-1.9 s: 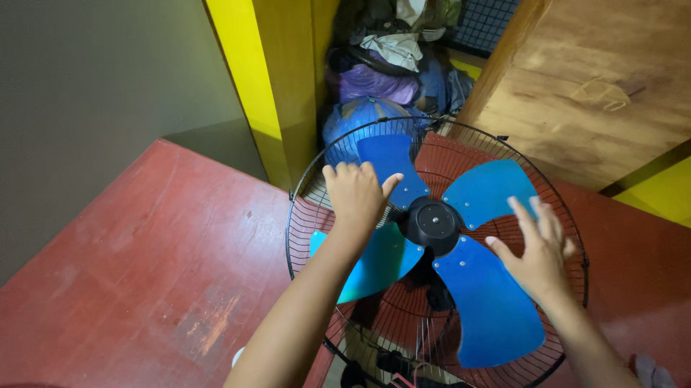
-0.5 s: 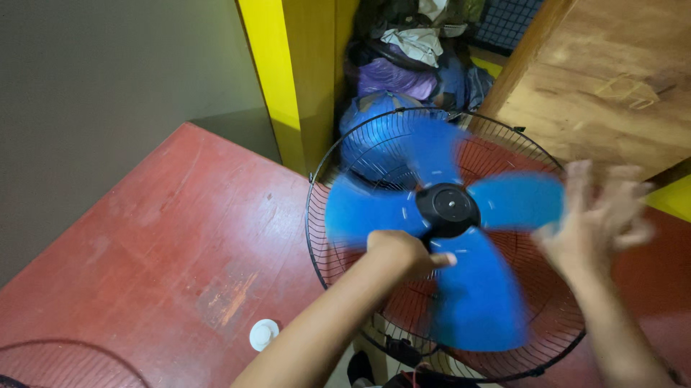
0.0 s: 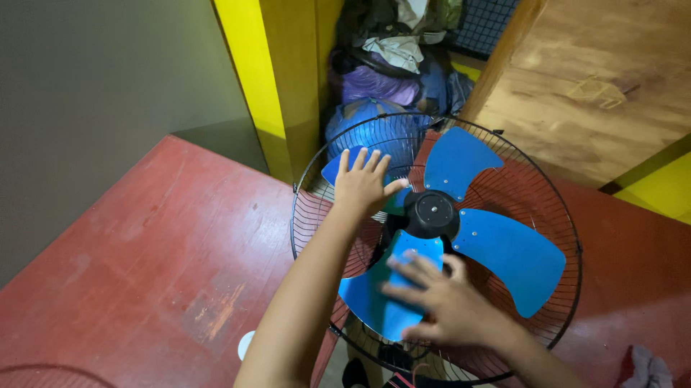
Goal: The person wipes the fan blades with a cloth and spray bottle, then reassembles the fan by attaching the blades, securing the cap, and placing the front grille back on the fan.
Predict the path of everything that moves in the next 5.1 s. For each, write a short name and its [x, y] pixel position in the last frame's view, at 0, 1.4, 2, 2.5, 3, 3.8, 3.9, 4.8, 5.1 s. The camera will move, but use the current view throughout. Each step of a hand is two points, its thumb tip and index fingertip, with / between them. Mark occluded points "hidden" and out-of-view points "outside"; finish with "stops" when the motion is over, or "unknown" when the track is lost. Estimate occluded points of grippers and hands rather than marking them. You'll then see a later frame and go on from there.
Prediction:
blue four-blade fan propeller: [433, 213] [443, 220] [449, 222] [443, 216] [445, 220] [442, 226] [437, 225] [452, 226] [450, 223]
left hand: [409, 180]/[387, 150] [434, 163]/[399, 147] [443, 202]/[427, 158] [433, 201]/[411, 162] [425, 193]/[402, 152] [427, 188]/[404, 146] [429, 186]/[406, 145] [430, 193]/[406, 155] [428, 219]/[417, 182]
right hand: [401, 331]/[384, 281] [575, 239]/[584, 221] [537, 255]/[598, 193] [435, 289]/[446, 227] unknown

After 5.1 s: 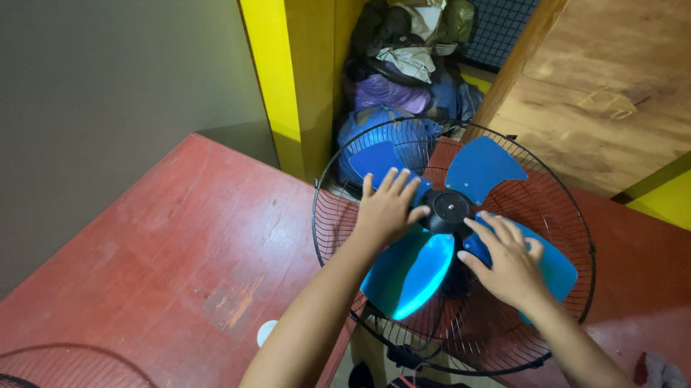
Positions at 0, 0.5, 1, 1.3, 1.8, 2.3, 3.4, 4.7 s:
blue four-blade fan propeller: [448, 210] [452, 208] [446, 207] [446, 204] [449, 205] [458, 203] [495, 211] [461, 221]
white blade cap: [268, 333] [268, 333] [268, 333] [268, 333] [268, 333] [268, 333] hidden [470, 206]
left hand: [428, 210]/[416, 176] [453, 221]/[440, 189] [453, 228]/[434, 190] [458, 227]/[433, 190] [460, 229]/[431, 193] [441, 232]/[427, 203] [313, 334]/[311, 311] [431, 254]/[412, 224]
right hand: [465, 253]/[473, 218] [456, 216]/[454, 195] [458, 215]/[451, 197] [461, 213]/[449, 198] [458, 215]/[447, 201] [452, 208]/[452, 189] [356, 263]/[345, 246] [463, 204]/[457, 181]

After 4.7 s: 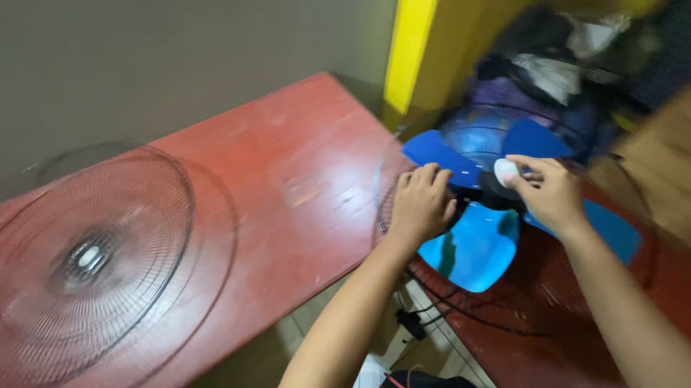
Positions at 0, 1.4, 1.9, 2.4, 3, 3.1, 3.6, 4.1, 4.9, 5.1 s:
blue four-blade fan propeller: [497, 190] [488, 190] [489, 184] [488, 178] [487, 173] [485, 172] [487, 166] [489, 160] [496, 164] [510, 157]
white blade cap: [506, 171] [485, 169] [489, 169] [488, 168] [488, 170] [485, 170] [491, 167] [493, 161] [491, 175] [506, 165]
left hand: [455, 203]/[449, 170] [488, 218]/[489, 173] [491, 217]/[489, 170] [492, 218]/[491, 170] [491, 217]/[489, 170] [490, 216]/[489, 169] [492, 211]/[492, 169] [493, 208]/[493, 164] [490, 214]/[488, 169] [493, 199]/[494, 152]
right hand: [506, 177]/[510, 157] [494, 193]/[492, 169] [495, 192]/[489, 174] [496, 189]/[488, 179] [484, 189]/[491, 177] [484, 189]/[485, 177] [490, 182]/[506, 182] [491, 177]/[504, 173] [484, 191]/[488, 180] [500, 183]/[504, 162]

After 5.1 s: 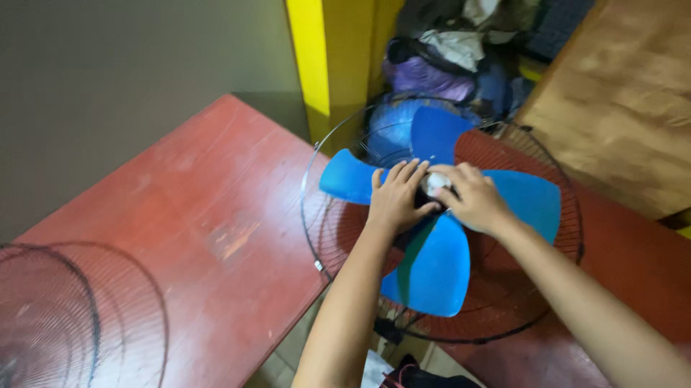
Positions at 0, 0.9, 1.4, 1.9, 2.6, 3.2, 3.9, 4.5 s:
blue four-blade fan propeller: [436, 192] [447, 203] stops
white blade cap: [437, 184] hidden hidden hidden [442, 198] stops
black wire front grille with logo: [27, 334] [27, 334] [40, 375] [42, 325] [171, 128] [275, 139] [449, 158] [446, 182]
left hand: [435, 207]/[424, 162] [42, 328]/outside outside outside outside [65, 204]/[77, 174] [278, 140]/[294, 134] [308, 160]/[306, 163]
right hand: [437, 192]/[436, 170] [239, 204]/[233, 185] [153, 239]/[158, 223] [194, 208]/[191, 201] [345, 134]/[354, 119] [427, 114]/[405, 121] [591, 185]/[571, 193] [579, 210]/[569, 208]

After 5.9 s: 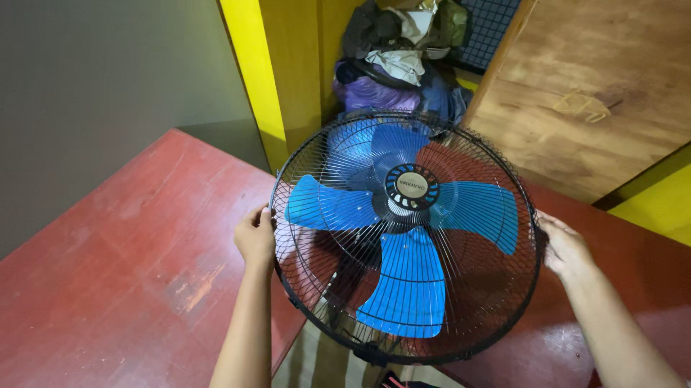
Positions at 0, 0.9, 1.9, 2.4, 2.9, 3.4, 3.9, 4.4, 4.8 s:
black wire front grille with logo: [411, 188] [420, 179] [420, 177] [423, 188] [424, 195] stops
left hand: [266, 210]/[268, 205] [283, 241]/[281, 226] [295, 264]/[292, 237] [292, 274]/[293, 251] [270, 210]/[262, 196] [294, 163]/[297, 167] [293, 165]/[295, 160] [292, 163]/[296, 156] [293, 162]/[296, 154]
right hand: [540, 219]/[533, 211] [547, 217]/[541, 201] [544, 206]/[536, 193] [548, 224]/[538, 214] [561, 225]/[545, 219] [515, 160]/[505, 153] [501, 150]/[492, 149] stops

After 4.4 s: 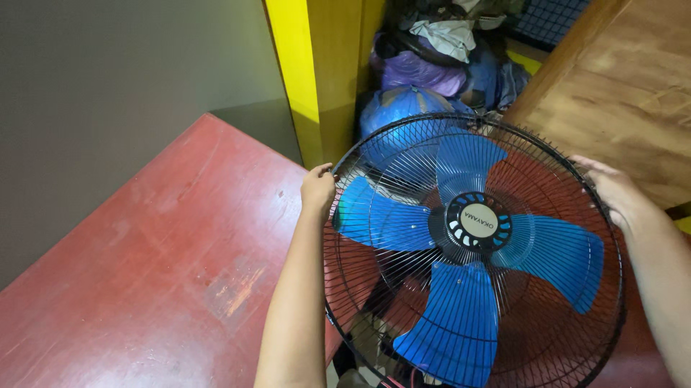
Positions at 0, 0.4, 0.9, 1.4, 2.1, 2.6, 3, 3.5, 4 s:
black wire front grille with logo: [478, 221] [481, 225] [484, 228] [485, 230] [468, 230] [466, 238] [468, 238] stops
left hand: [327, 174]/[331, 164] [328, 174]/[331, 162] [331, 182]/[335, 168] [331, 181]/[335, 163] [435, 136]/[394, 120] [437, 143]/[397, 126] stops
right hand: [590, 173]/[573, 160] [591, 178]/[575, 164] [593, 183]/[577, 173] [593, 181]/[572, 166] [464, 128]/[470, 108] [467, 134]/[469, 127] [467, 130]/[472, 132] [452, 117]/[439, 121] [449, 118]/[442, 122]

